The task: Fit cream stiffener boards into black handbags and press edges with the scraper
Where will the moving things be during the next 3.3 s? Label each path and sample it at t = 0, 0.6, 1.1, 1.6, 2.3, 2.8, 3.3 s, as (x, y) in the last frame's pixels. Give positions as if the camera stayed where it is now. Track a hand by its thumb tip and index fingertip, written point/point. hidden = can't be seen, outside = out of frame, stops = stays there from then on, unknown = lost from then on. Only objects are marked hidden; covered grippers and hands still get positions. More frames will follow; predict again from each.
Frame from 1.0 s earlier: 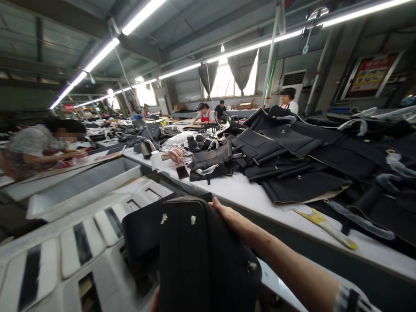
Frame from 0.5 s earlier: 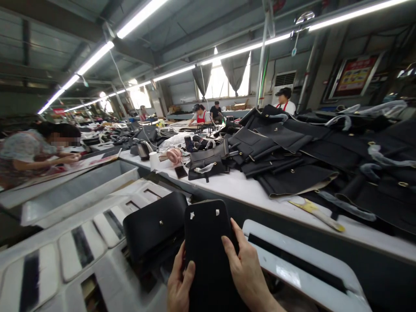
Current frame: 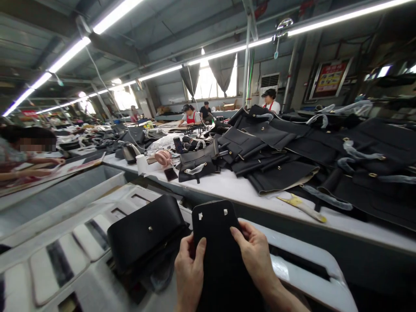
black handbag with metal feet: (218, 257) (237, 254) (241, 246) (240, 240) (221, 226) (224, 232) (226, 237)
left hand: (204, 240)/(200, 237) (216, 232)/(215, 234) (221, 212)/(218, 226) (219, 214)/(218, 227) (227, 227)/(226, 221) unknown
right hand: (232, 226)/(229, 222) (248, 222)/(248, 221) (256, 218)/(257, 229) (253, 209)/(260, 225) unknown

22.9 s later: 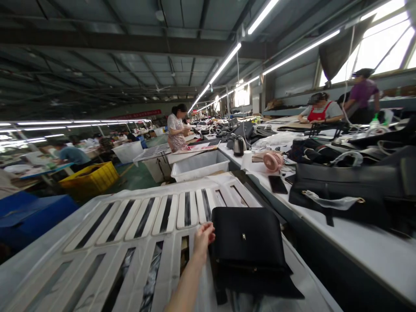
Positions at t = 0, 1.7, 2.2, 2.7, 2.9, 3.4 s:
cream stiffener board with black stripe: (205, 205) hidden (197, 190) (220, 145) (295, 213) hidden

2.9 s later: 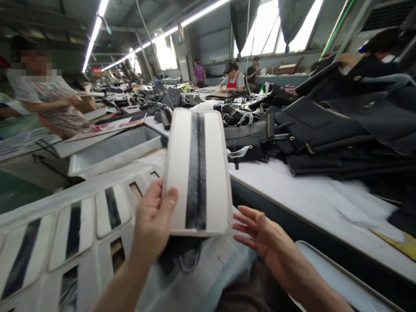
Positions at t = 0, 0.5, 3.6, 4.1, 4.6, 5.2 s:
cream stiffener board with black stripe: (197, 172) outside outside outside outside outside
black handbag shell with cream rim: (338, 284) hidden hidden hidden (291, 303) (297, 306)
left hand: (178, 188)/(177, 180) (351, 290)/(356, 265) unknown
right hand: (258, 216)/(238, 212) outside/(404, 265) (322, 311)/(308, 268) (312, 305)/(301, 269) (314, 308)/(304, 268) (317, 308)/(312, 267)

